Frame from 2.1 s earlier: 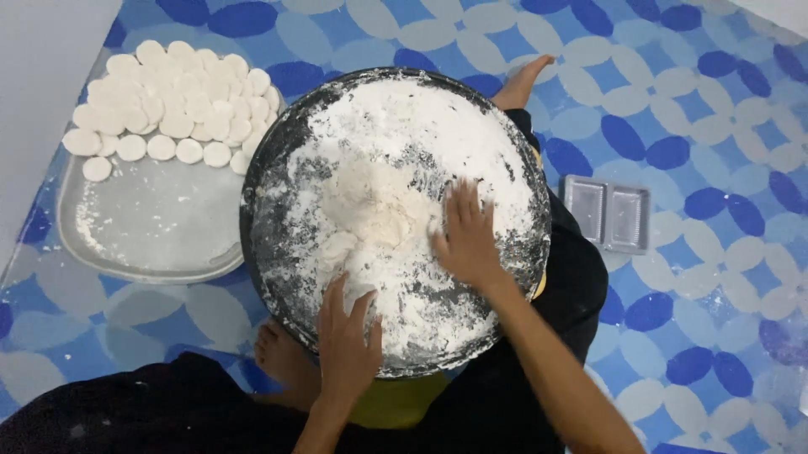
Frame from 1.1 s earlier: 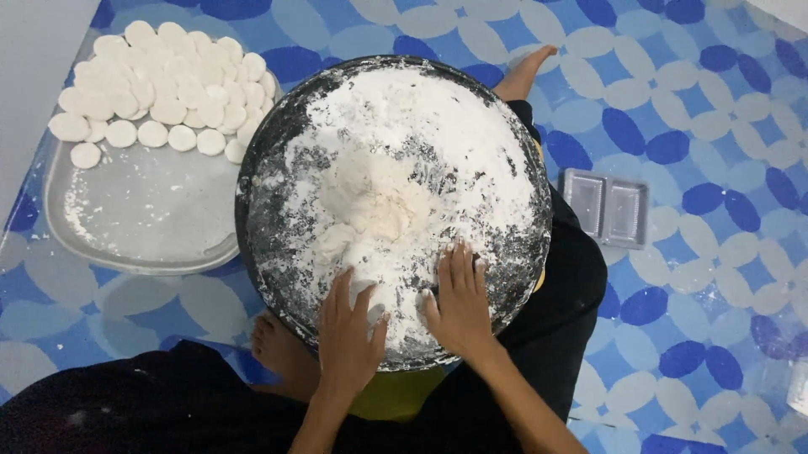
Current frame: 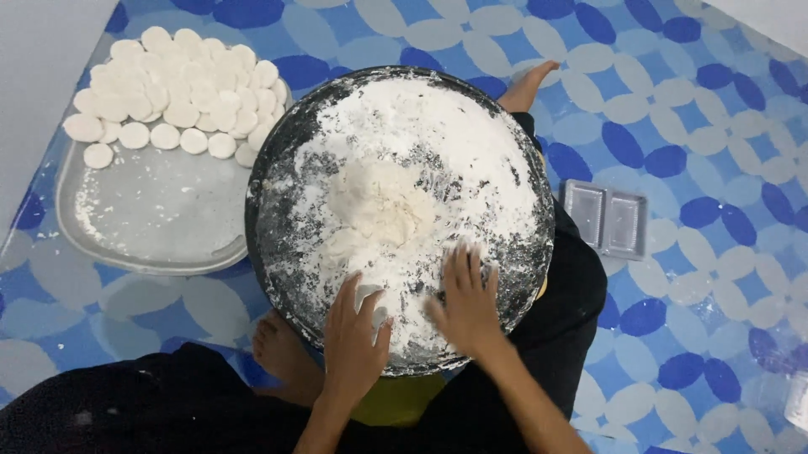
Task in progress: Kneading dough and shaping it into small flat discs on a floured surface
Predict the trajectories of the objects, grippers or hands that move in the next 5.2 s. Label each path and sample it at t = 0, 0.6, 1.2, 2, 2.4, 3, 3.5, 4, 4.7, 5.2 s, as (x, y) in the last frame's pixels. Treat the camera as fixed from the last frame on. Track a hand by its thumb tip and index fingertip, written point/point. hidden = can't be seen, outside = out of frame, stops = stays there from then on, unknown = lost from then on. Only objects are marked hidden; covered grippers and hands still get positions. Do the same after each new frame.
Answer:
small piece of white dough: hidden hidden (435, 278) (466, 263) hidden hidden hidden hidden hidden (470, 278)
right hand: (425, 293)/(451, 250) (412, 298)/(443, 250) (455, 308)/(462, 288) (466, 274)/(478, 252) (461, 306)/(475, 268) (434, 253)/(465, 211) (438, 221)/(471, 187) (428, 266)/(449, 226) (430, 206)/(454, 167) (475, 292)/(493, 254)

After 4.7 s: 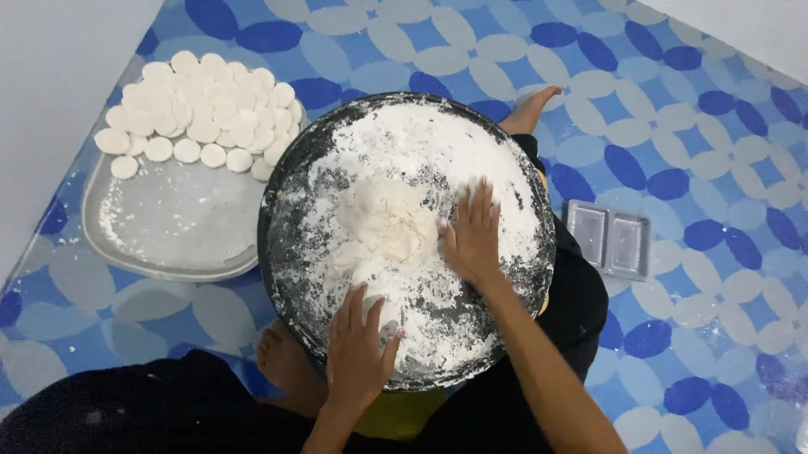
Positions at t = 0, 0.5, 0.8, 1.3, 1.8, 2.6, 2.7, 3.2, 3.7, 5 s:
small piece of white dough: hidden (480, 293) (463, 292) (439, 292) (428, 271) (418, 280) (418, 285) (430, 289) (413, 278) (425, 292)
left hand: (399, 333)/(382, 303) (396, 329)/(394, 304) (423, 335)/(425, 305) (425, 296)/(428, 281) (414, 278)/(419, 257) (415, 275)/(420, 298) (420, 275)/(426, 293) (435, 299)/(429, 277) (407, 268)/(396, 253) (417, 280)/(403, 315)
right hand: (442, 221)/(465, 185) (485, 307)/(503, 270) (474, 305)/(477, 290) (457, 300)/(453, 295) (455, 300)/(449, 275) (416, 309)/(418, 271) (414, 306)/(417, 276) (429, 297)/(425, 287) (418, 303)/(424, 266) (431, 268)/(447, 229)

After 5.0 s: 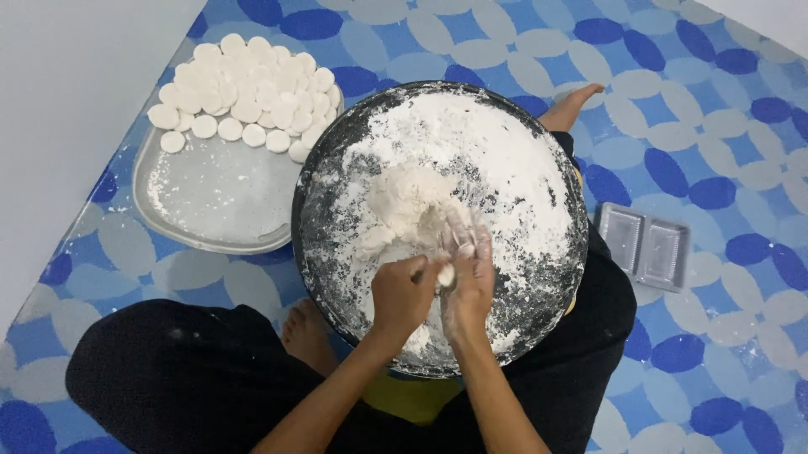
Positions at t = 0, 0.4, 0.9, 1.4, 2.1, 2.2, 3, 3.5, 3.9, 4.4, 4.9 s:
small piece of white dough: (446, 274) (426, 261) hidden hidden hidden hidden (473, 274) (466, 265) (469, 264) (472, 264) (452, 278)
left hand: (438, 262)/(422, 295) (409, 225)/(413, 233) (408, 207)/(418, 188) (409, 213)/(422, 190) (437, 226)/(440, 192) (456, 227)/(449, 195) (466, 238)/(451, 186) (491, 259)/(453, 195) (464, 218)/(453, 177) (467, 234)/(446, 195) (454, 220)/(468, 204)
right hand: (453, 250)/(471, 213) (437, 253)/(459, 213) (458, 303)/(461, 216) (470, 337)/(459, 212) (519, 296)/(509, 175) (537, 261)/(536, 160) (597, 261)/(531, 147) (567, 231)/(565, 134) (551, 281)/(517, 156) (532, 238)/(535, 128) (545, 190)/(531, 119)

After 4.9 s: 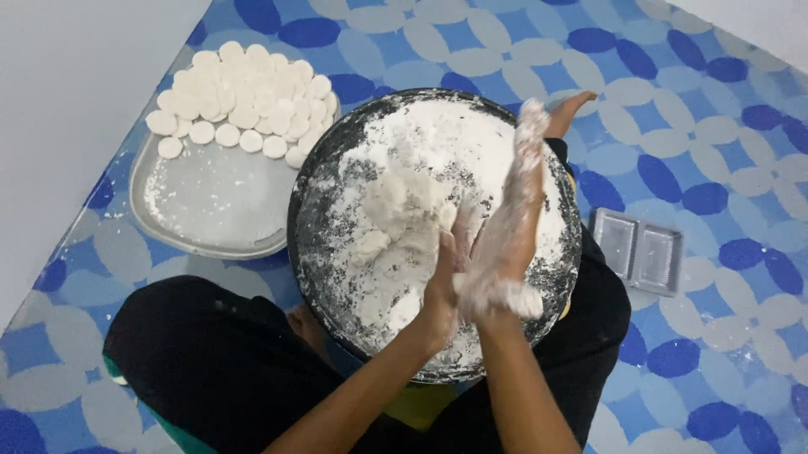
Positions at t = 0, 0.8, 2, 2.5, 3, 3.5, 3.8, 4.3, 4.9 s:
small piece of white dough: (443, 287) (423, 301) hidden hidden (498, 240) (479, 254) hidden hidden hidden
left hand: (445, 230)/(459, 213) (406, 238)/(399, 217) (419, 323)/(416, 288) stops
right hand: (532, 201)/(519, 131) (439, 316)/(436, 288) (437, 311)/(451, 262) (440, 310)/(449, 254) (494, 259)/(499, 225) (483, 256)/(479, 245) (455, 283)/(458, 256) (448, 315)/(455, 261) (468, 296)/(480, 252)

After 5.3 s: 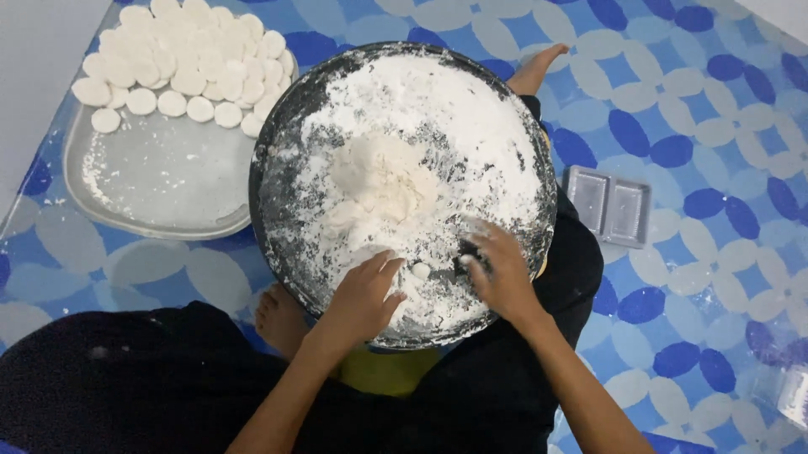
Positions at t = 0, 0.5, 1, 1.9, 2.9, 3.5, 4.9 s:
small piece of white dough: (420, 270) (460, 240) (465, 230) (439, 274) (453, 259) (452, 260) (488, 203)
left hand: (402, 293)/(403, 260) (398, 295)/(397, 260) (402, 291)/(400, 258) (440, 283)/(439, 277) (449, 268)/(453, 261) (456, 277)/(455, 276) (498, 233)/(485, 241)
right hand: (464, 261)/(466, 241) (449, 274)/(462, 226) (495, 245)/(502, 211) (407, 272)/(421, 227) (418, 253)/(427, 206) (421, 258)/(433, 210) (446, 237)/(446, 119)

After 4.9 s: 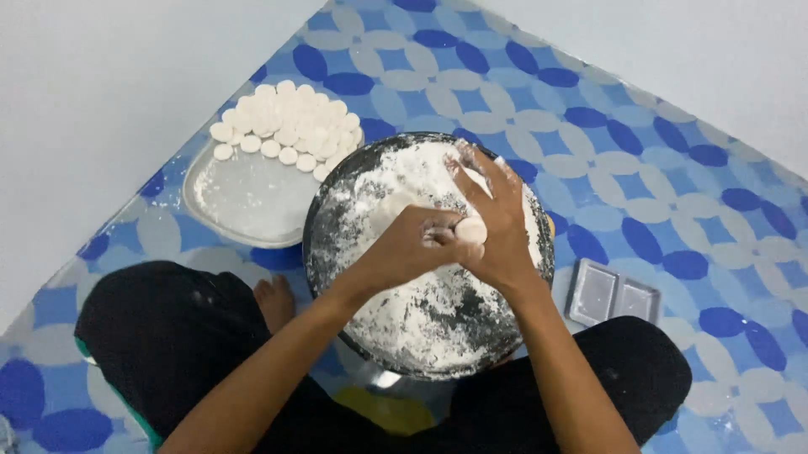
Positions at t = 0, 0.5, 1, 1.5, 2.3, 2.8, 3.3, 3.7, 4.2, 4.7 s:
small piece of white dough: (471, 231) (431, 232) (440, 231) (457, 235) (458, 235) (452, 237) stops
left hand: (469, 243)/(462, 254) (433, 236)/(433, 249) (439, 239)/(443, 236) (452, 243)/(459, 243) (452, 220)/(457, 227) (450, 239)/(451, 243) (452, 239)/(453, 243) (461, 233)/(458, 245) (448, 225)/(442, 250) (441, 222)/(445, 239)
right hand: (431, 241)/(444, 163) (403, 232)/(412, 180) (416, 228)/(419, 179) (415, 237)/(437, 184) (436, 223)/(428, 181) (427, 237)/(431, 190) (416, 228)/(423, 189) (414, 229)/(432, 185) (415, 227)/(426, 191) (414, 227)/(424, 199)

